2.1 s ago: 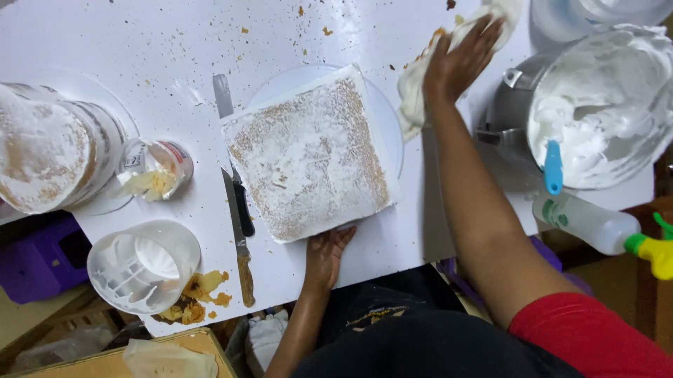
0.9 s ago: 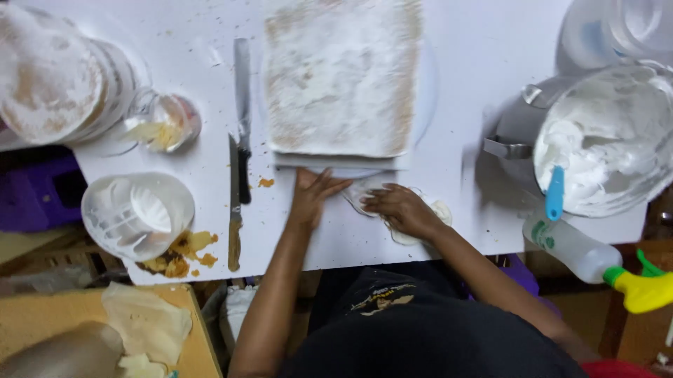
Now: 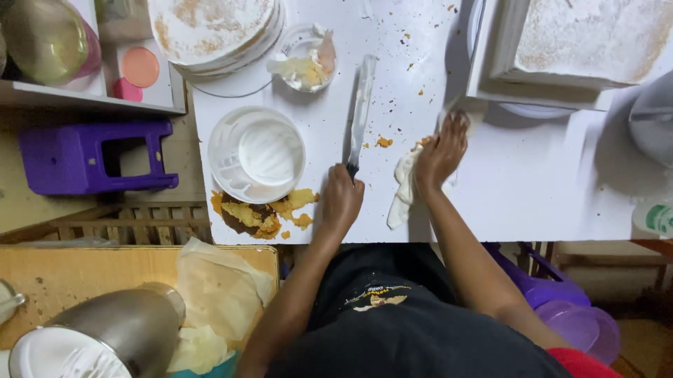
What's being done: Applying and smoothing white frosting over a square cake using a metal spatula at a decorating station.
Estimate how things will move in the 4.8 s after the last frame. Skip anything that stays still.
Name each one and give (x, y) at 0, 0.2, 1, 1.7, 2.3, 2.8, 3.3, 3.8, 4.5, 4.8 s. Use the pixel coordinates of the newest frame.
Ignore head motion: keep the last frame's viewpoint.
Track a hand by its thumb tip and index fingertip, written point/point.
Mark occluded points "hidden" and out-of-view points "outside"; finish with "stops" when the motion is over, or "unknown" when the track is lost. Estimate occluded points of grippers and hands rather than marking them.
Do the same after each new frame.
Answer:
square cake on board and turntable: (573, 47) (573, 47) (573, 47) (573, 47) (573, 47) (573, 47) (570, 49) (567, 74) stops
white wiping cloth: (419, 173) (409, 107) (399, 105) (476, 219) (387, 210) (347, 225) (347, 225) (347, 225) (326, 197) (338, 183)
black-handled metal icing spatula: (360, 116) (359, 137) (303, 172) (268, 174) (202, 205) (240, 208) (325, 153) (376, 128) (366, 170) (358, 176)
wooden-handled serrated knife: (348, 131) (349, 137) (337, 161) (306, 182) (250, 209) (279, 210) (352, 173) (372, 141) (370, 133) (370, 133)
left hand: (352, 179)/(346, 171) (341, 199)/(338, 188) (336, 234)/(316, 215) (302, 261)/(285, 243) (261, 290)/(250, 271) (277, 295)/(268, 279) (339, 251)/(333, 245) (414, 188)/(393, 181) (370, 214)/(367, 208) (379, 203)/(376, 192)
right hand: (433, 134)/(444, 114) (425, 91)/(435, 61) (378, 101)/(369, 91) (465, 199)/(473, 180) (391, 196)/(390, 176) (418, 155)/(412, 145) (550, 107)/(542, 111) (462, 205)/(447, 196) (391, 237)/(392, 238) (374, 240)/(382, 250)

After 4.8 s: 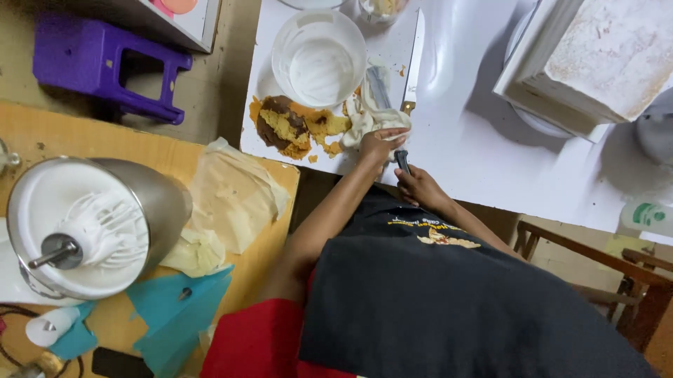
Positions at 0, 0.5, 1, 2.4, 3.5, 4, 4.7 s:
white wiping cloth: (373, 113) (380, 92) (386, 107) stops
black-handled metal icing spatula: (388, 118) (483, 194) (491, 96) (463, 72) stops
steel frosting bowl with handle: (657, 142) (657, 142) (657, 142) (670, 113) (649, 163) (649, 163) (623, 186)
crumpled clear plastic wrap: hidden hidden hidden (602, 230) (416, 131) (432, 110) (432, 110)
left hand: (407, 140)/(405, 130) (385, 125)/(384, 109) (544, 161)/(539, 154) outside (441, 136)/(442, 125) (646, 196)/(664, 133) (656, 207)/outside
right hand: (395, 172)/(399, 183) (525, 241)/(514, 231) (637, 195)/(630, 198) (666, 223)/(653, 233) outside outside outside

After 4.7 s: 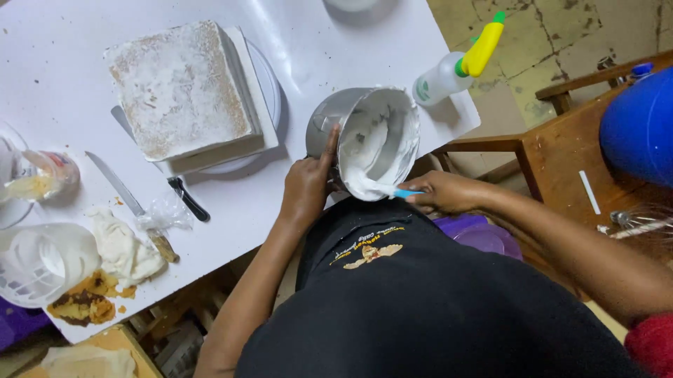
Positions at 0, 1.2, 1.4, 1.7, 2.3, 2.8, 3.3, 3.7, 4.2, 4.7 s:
steel frosting bowl with handle: (366, 142) (363, 131) (361, 136) (363, 138) (341, 116) (99, 121) outside outside outside outside
blue-handled rubber spatula: (397, 192) (407, 115) (382, 147) (368, 146) (378, 157) (258, 70) (169, 126) (125, 41) (207, 98) (249, 85)
left hand: (337, 188)/(335, 130) (332, 184)/(331, 125) (324, 178)/(337, 124) (314, 143)/(337, 118) (306, 128)/(303, 125) outside outside outside outside outside
right hand: (415, 186)/(405, 185) (421, 151)/(426, 149) (410, 164)/(395, 149) (394, 145)/(383, 144) (403, 164)/(396, 157) (214, 127)/(177, 124) (164, 134)/(112, 145) (91, 78)/(58, 74) (164, 103)/(149, 90) (234, 97)/(213, 76)

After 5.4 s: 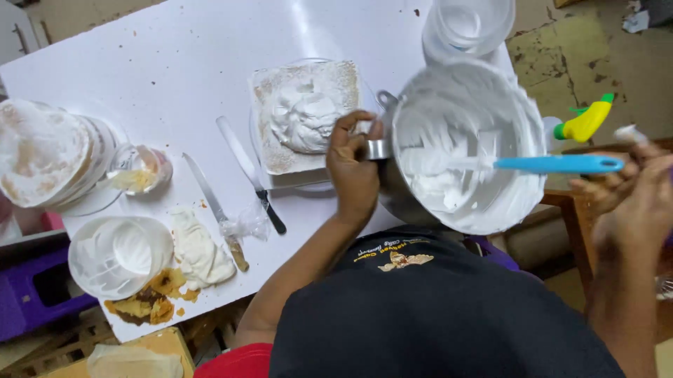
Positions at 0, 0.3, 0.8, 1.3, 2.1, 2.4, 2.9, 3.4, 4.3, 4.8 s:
square cake on board and turntable: (307, 121) (307, 121) (307, 121) (307, 121) (313, 127) (311, 133) (309, 189) (308, 202) (301, 194) (302, 196)
black-handled metal icing spatula: (252, 176) (252, 176) (252, 176) (243, 183) (370, 260) (388, 273) (368, 172) (316, 193) (335, 169) (339, 164)
steel frosting bowl with handle: (463, 149) (463, 174) (461, 134) (459, 141) stops
left hand: (378, 124)/(369, 115) (411, 159)/(407, 138) (406, 202)/(406, 174) (272, 223)/(256, 217) (266, 179)/(275, 174) (268, 190)/(276, 184) (301, 244)/(304, 237) (260, 267)/(273, 250) (283, 253)/(286, 247) (299, 253)/(303, 250)
right hand: (637, 162)/(603, 150) (549, 203)/(501, 191) (530, 173)/(515, 162) (341, 236)/(339, 233) (398, 287)/(413, 293) (416, 302)/(416, 299) (411, 227)/(404, 200) (376, 220)/(364, 205) (383, 205)/(371, 190) (383, 200)/(373, 186)

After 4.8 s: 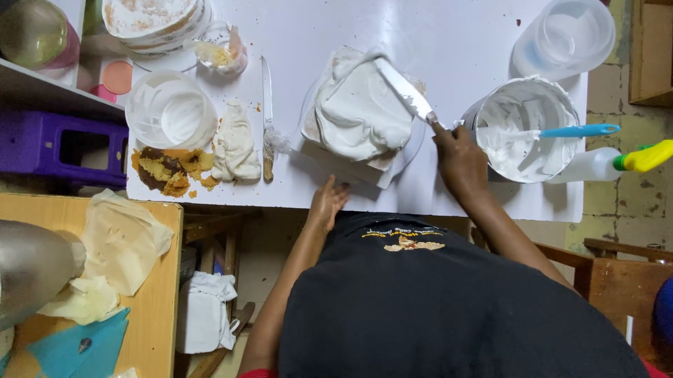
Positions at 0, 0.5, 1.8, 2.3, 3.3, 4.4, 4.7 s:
square cake on board and turntable: (363, 113) (364, 117) (368, 113) (363, 98) (355, 82) (344, 84) (344, 85)
black-handled metal icing spatula: (410, 97) (414, 101) (424, 107) (437, 102) (361, 104) (378, 89) (374, 98)
left hand: (331, 172)/(329, 182) (342, 183)/(341, 188) (311, 168)/(313, 168) (315, 152)/(314, 150) (302, 139)/(279, 116) (331, 171)/(335, 166) (329, 170)/(333, 167)
right hand: (436, 142)/(431, 129) (441, 150)/(438, 140) (450, 161)/(447, 148) (458, 153)/(460, 140) (402, 147)/(398, 140) (397, 149)/(393, 138) (402, 145)/(398, 137)

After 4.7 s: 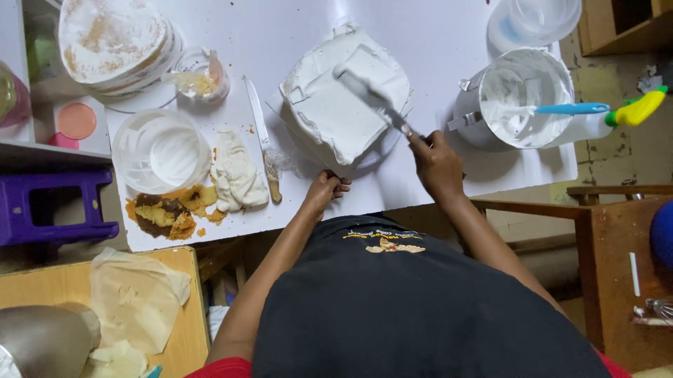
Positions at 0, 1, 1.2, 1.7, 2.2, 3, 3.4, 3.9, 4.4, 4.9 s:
black-handled metal icing spatula: (381, 105) (335, 115) (401, 81) (344, 148) (360, 129) (367, 136) (419, 106) (373, 102) (373, 110) (345, 128)
left hand: (338, 181)/(340, 177) (345, 184)/(347, 178) (361, 195)/(366, 185) (337, 183)/(333, 172) (350, 189)/(349, 175) (353, 186)/(349, 174) (312, 164)/(305, 157) (321, 165)/(311, 160) (328, 169)/(322, 164) (322, 171)/(314, 161)
right hand: (415, 145)/(409, 138) (377, 147)/(371, 142) (425, 131)/(422, 124) (386, 177)/(382, 172) (396, 165)/(396, 158) (404, 175)/(405, 167) (439, 152)/(439, 150) (404, 147)/(402, 138) (408, 151)/(407, 144) (382, 170)/(382, 163)

